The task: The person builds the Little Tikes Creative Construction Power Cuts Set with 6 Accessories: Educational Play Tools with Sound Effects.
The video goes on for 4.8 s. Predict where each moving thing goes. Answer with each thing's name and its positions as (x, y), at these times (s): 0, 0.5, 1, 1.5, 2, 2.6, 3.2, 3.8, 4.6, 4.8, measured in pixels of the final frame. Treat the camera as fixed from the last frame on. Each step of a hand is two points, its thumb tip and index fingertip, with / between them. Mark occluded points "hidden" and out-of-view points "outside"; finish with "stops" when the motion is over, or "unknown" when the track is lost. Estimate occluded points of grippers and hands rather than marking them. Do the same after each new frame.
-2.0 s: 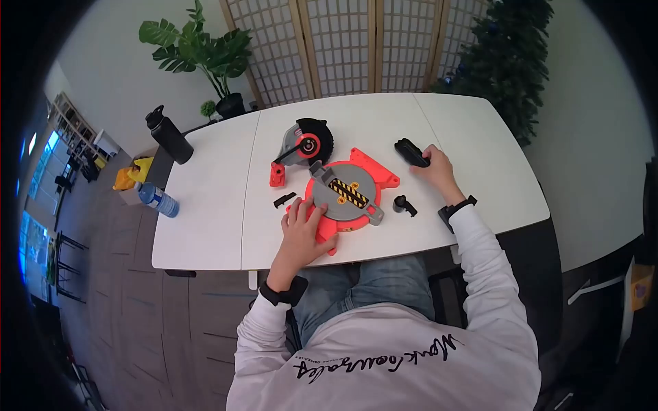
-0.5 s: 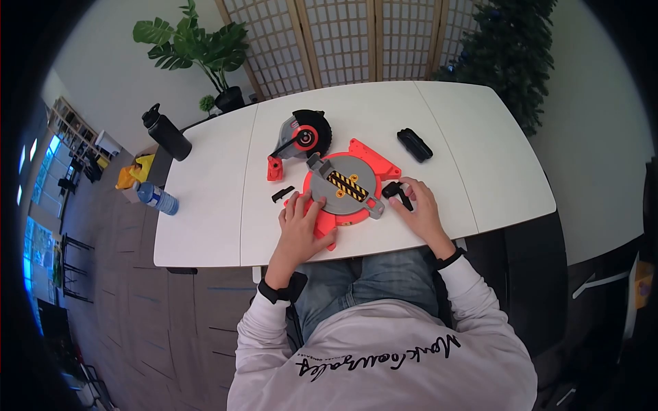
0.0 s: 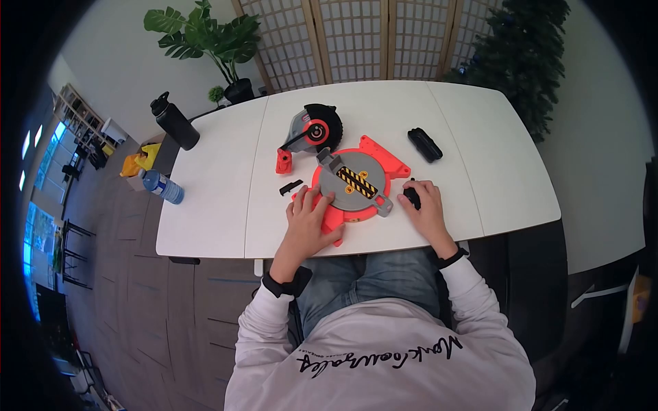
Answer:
black round screw knob: (410, 191) (424, 180) (424, 183) (425, 182) (423, 184) stops
small flat black fence piece: (291, 187) (291, 187) (291, 187) (291, 187) (297, 186) (317, 201) stops
left hand: (341, 229)/(329, 194) (341, 228)/(329, 194) (342, 229)/(330, 194) (280, 193)/(278, 181) (287, 194)/(287, 185) (308, 207)/(309, 200) (307, 206)/(313, 196) (308, 210)/(312, 202) (312, 205)/(318, 196) (314, 202)/(318, 194)
right hand: (400, 197)/(406, 186) (416, 187)/(429, 174) (417, 189)/(431, 174) (420, 189)/(427, 177) (418, 191)/(428, 176) (417, 191)/(429, 173) (415, 190)/(429, 172) (415, 191)/(429, 173) stops

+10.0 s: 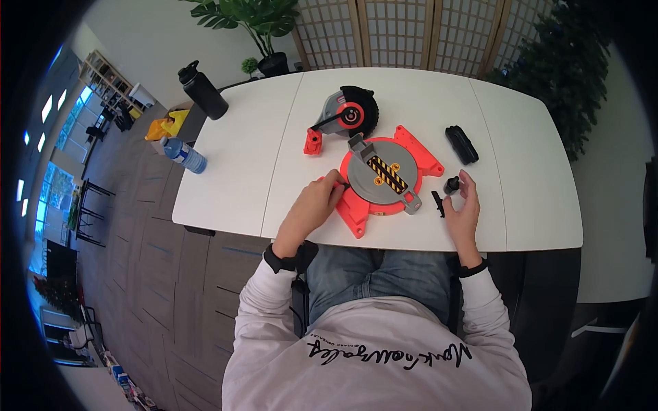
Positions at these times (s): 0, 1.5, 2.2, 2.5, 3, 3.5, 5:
small flat black fence piece: (438, 203) (438, 203) (438, 203) (438, 203) (438, 203) (440, 204) (399, 155)
left hand: (340, 187)/(338, 182) (364, 213)/(345, 176) (358, 218)/(340, 180) stops
right hand: (448, 194)/(461, 173) (459, 158)/(464, 153) (453, 142)/(455, 135) (469, 148)/(472, 143) (449, 197)/(456, 194) (446, 213)/(448, 202) (409, 153)/(406, 150)

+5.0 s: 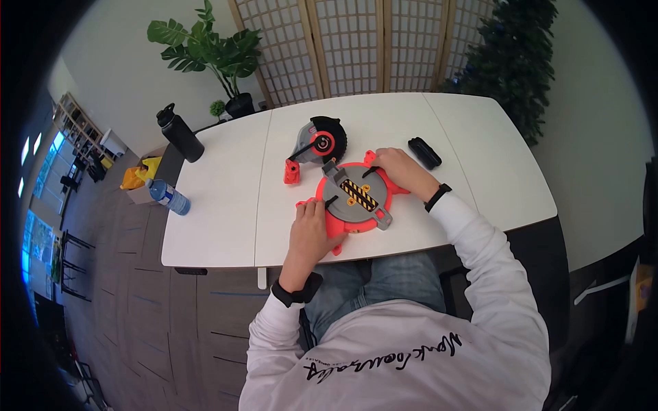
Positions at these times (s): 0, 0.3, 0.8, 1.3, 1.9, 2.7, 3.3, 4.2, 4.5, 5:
black round screw knob: (421, 189) (421, 189) (421, 184) (395, 206) stops
left hand: (341, 235)/(322, 202) (343, 234)/(321, 202) (351, 232)/(328, 209) stops
right hand: (379, 168)/(375, 166) (399, 164)/(400, 145) (416, 194)/(423, 183) (392, 217)/(394, 194) (393, 207)/(391, 198) (390, 215)/(392, 204) stops

